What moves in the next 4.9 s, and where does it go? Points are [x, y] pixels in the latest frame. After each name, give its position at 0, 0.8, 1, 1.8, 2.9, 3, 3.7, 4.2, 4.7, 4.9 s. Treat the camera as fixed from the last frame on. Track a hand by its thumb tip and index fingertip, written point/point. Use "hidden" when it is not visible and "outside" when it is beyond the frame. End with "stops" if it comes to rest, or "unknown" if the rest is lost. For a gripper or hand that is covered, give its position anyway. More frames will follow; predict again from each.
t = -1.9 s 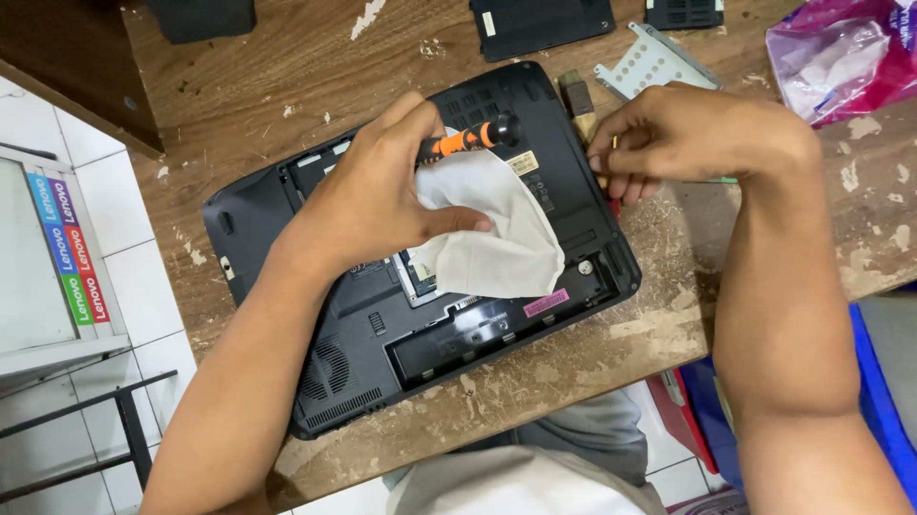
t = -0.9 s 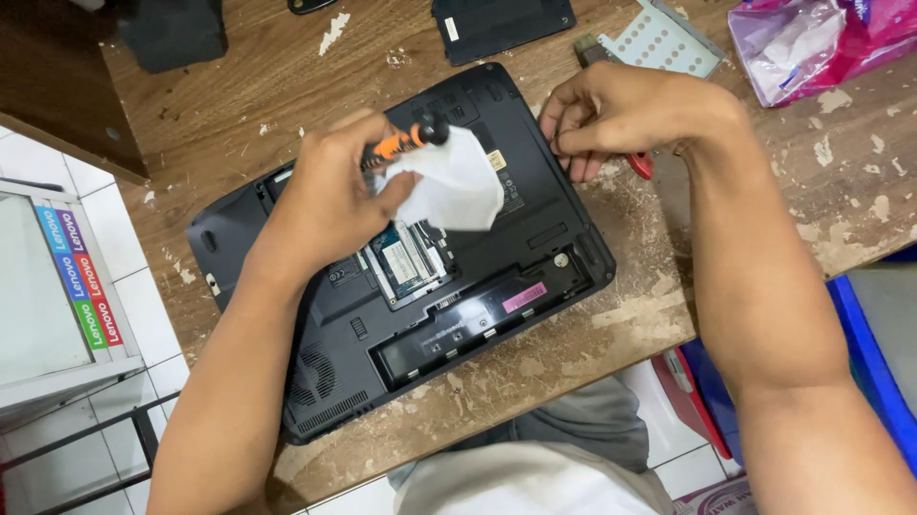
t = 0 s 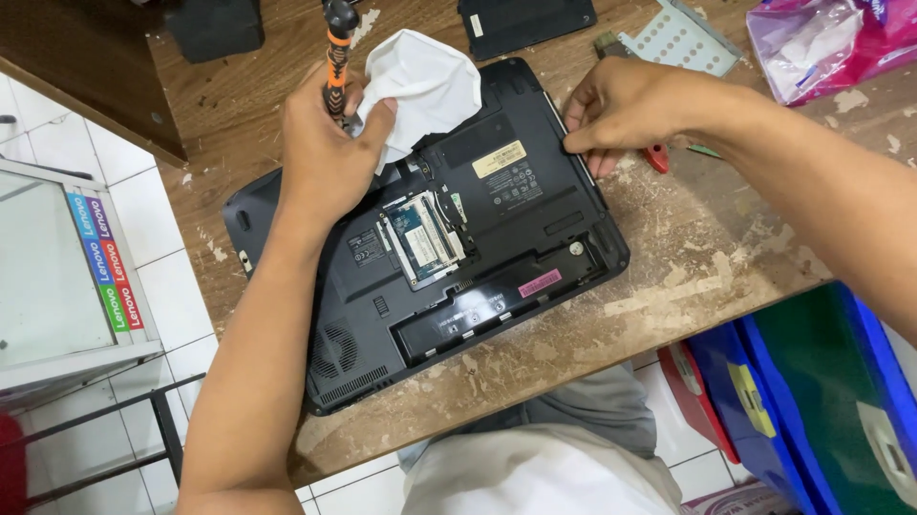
orange and black screwdriver: [337, 69] [341, 70] [345, 75] [305, 73] [403, 130] [389, 119] [274, 47] [265, 39] [290, 47] [307, 56]
white cleaning wipe: [420, 89] [426, 91] [430, 94] [397, 66] [477, 175] [513, 167] [501, 193] [532, 159] [494, 194] [520, 165]
silver optical disc drive: [570, 139] [638, 112] [653, 95] [557, 143] [514, 166] stops
left hand: [387, 103]/[350, 119] [390, 106]/[352, 121] [393, 108]/[352, 121] [372, 83]/[334, 109] [461, 155]/[433, 142] [454, 149]/[446, 128] [301, 74]/[283, 105] [294, 76]/[270, 103] [319, 80]/[285, 104] [322, 82]/[302, 101]
right hand: [564, 149]/[575, 150] [700, 84]/[700, 92] [721, 71]/[725, 88] [628, 115]/[617, 112] [495, 154]/[481, 149] [513, 161]/[519, 136] [522, 212]/[497, 175] [554, 163]/[527, 137] [512, 211]/[487, 197] [543, 186]/[515, 159]

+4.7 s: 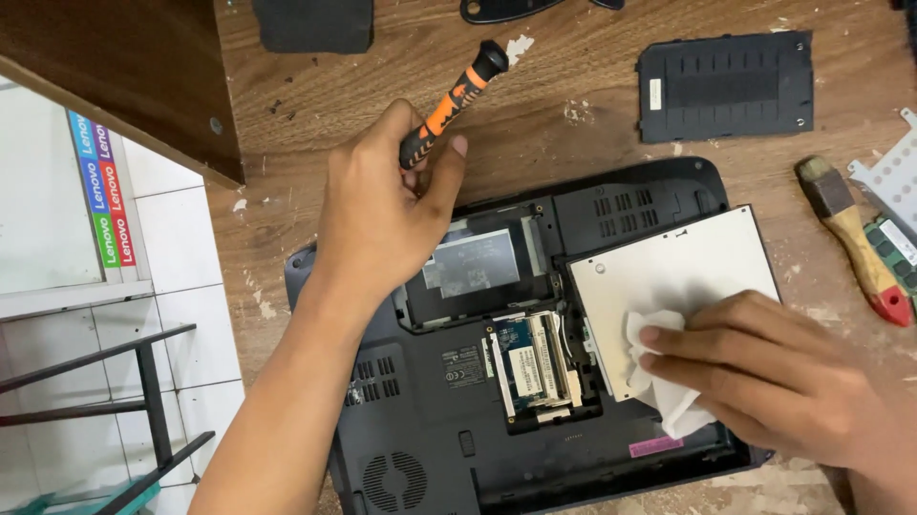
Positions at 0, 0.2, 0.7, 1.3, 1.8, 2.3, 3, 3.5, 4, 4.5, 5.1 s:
orange and black screwdriver: [444, 114] [460, 128] [460, 143] [454, 150] stops
white cleaning wipe: [668, 375] [694, 328] [672, 366] [698, 327] [742, 286] [740, 272] [685, 329] [691, 343] [695, 378] [712, 322] [722, 370]
silver optical disc drive: [676, 303] [676, 303] [676, 303] [676, 303] [676, 303] [676, 303] [641, 369] [630, 363] [624, 326] [617, 318] [618, 315]
left hand: [456, 145]/[411, 177] [461, 149]/[429, 171] [441, 179]/[441, 164] [447, 181]/[441, 167] [439, 189]/[431, 168] [579, 400]/[641, 253] [549, 446]/[684, 275] [546, 444]/[686, 275] [549, 423]/[651, 228] [548, 418]/[632, 226] [558, 410]/[627, 226]
right hand: [682, 398]/[645, 361] [705, 345]/[687, 313] [686, 398]/[656, 366] [701, 343]/[685, 326] [750, 273]/[767, 241] [760, 253]/[762, 228] [709, 307]/[675, 299] [672, 357]/[680, 302] [680, 381]/[688, 339] [715, 301]/[719, 287] [709, 344]/[701, 316]

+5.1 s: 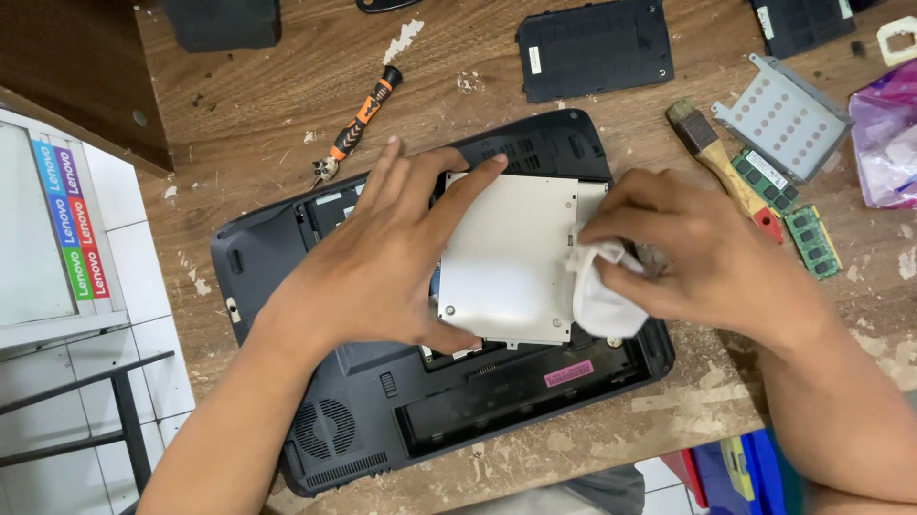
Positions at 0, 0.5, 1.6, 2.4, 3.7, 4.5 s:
white cleaning wipe: [605, 290] [608, 265] [579, 340] [532, 234] [595, 277] [607, 224]
left hand: [474, 351]/[493, 163] [472, 352]/[496, 168] [495, 362]/[509, 166] [473, 371]/[496, 155] [475, 359]/[507, 162] [474, 359]/[506, 171]
right hand: [591, 268]/[583, 245] [601, 241]/[594, 221] [561, 321]/[542, 310] [531, 210]/[531, 213] [591, 264]/[584, 249] [602, 188]/[590, 174]

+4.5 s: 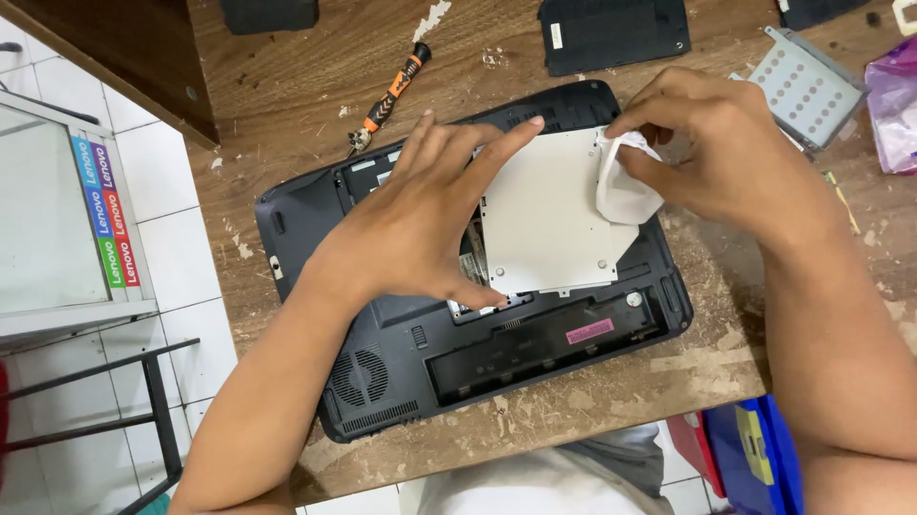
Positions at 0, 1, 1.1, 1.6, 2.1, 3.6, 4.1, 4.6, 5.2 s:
white cleaning wipe: [626, 183] [645, 304] [645, 312] [660, 239] [643, 261] [608, 235] [635, 262] [618, 213] [651, 115]
left hand: [499, 312]/[533, 125] [494, 321]/[533, 132] [493, 320]/[532, 131] [498, 322]/[535, 134] [495, 318]/[535, 134] [494, 317]/[537, 133] [496, 317]/[537, 133] [496, 315]/[538, 134] [500, 293]/[521, 111]
right hand: [621, 148]/[610, 135] [635, 278]/[634, 277] [643, 287]/[640, 281] [659, 224]/[668, 210] [632, 238]/[622, 231] [590, 213]/[592, 200] [621, 241]/[618, 232] [617, 186]/[611, 181] [691, 81]/[654, 75]

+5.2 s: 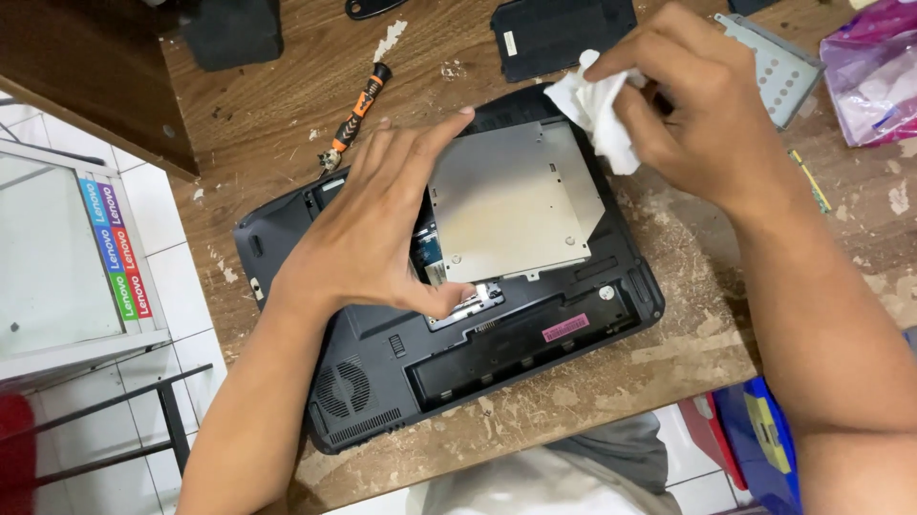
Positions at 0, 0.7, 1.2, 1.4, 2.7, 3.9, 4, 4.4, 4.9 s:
white cleaning wipe: [599, 112] [512, 478] [449, 397] [430, 344] [561, 287] [521, 320] [520, 321] [518, 321] [532, 326]
silver optical disc drive: [513, 203] [173, 179] [82, 346] [131, 367] [499, 343] [508, 339] [510, 335] [499, 332] [491, 334]
black laptop: [450, 272] [444, 270] [418, 226] [408, 181] [405, 197] stops
large black plastic cover panel: [563, 33] [563, 33] [560, 33] [567, 24] [595, 71] stops
left hand: [467, 296]/[467, 120] [186, 331]/[27, 162] outside/[60, 365] outside/[112, 376] [408, 311]/[449, 299] [498, 424]/[486, 273] [486, 418]/[488, 266] [482, 428]/[481, 259] [461, 424]/[467, 251]
right hand: [633, 75]/[596, 73] [450, 433]/[499, 430] [425, 368]/[438, 364] [406, 311]/[421, 310] [537, 266]/[499, 251] [509, 301]/[503, 291] [515, 300]/[503, 290] [536, 299]/[506, 291] [535, 310]/[526, 305]

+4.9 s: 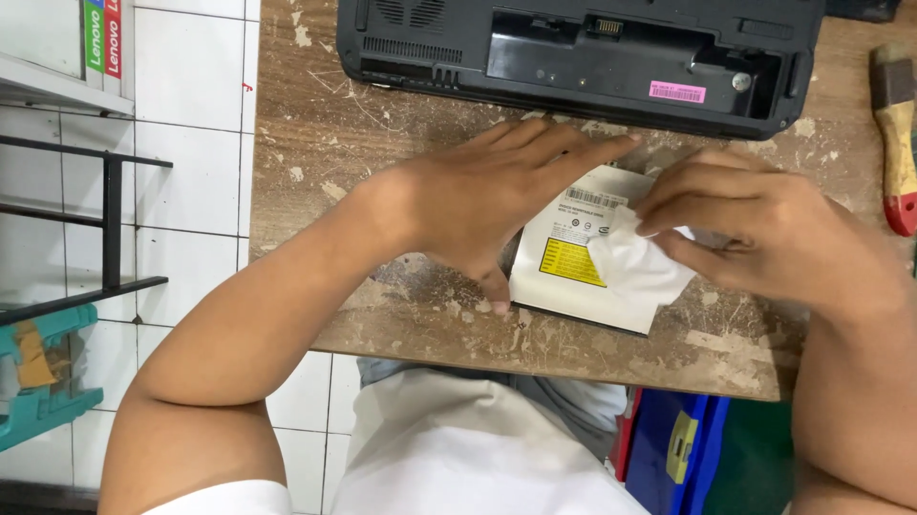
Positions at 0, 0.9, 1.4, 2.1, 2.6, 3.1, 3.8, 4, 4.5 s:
white cleaning wipe: [638, 259] [600, 196] [535, 243] [527, 265] [533, 286] [562, 308] [666, 279] [636, 217] [625, 273]
left hand: [498, 326]/[626, 142] [500, 315]/[545, 138] [500, 313]/[526, 159] [498, 308]/[531, 151] [497, 312]/[527, 158] [499, 306]/[528, 154] [500, 314]/[537, 149] [498, 311]/[537, 150] [494, 308]/[534, 152]
right hand: [651, 245]/[644, 235] [609, 220]/[601, 202] [556, 256]/[534, 252] [542, 310]/[524, 307] [565, 300]/[529, 307] [588, 330]/[574, 319] [667, 279]/[653, 277] [639, 236]/[627, 222] [638, 301]/[631, 302]

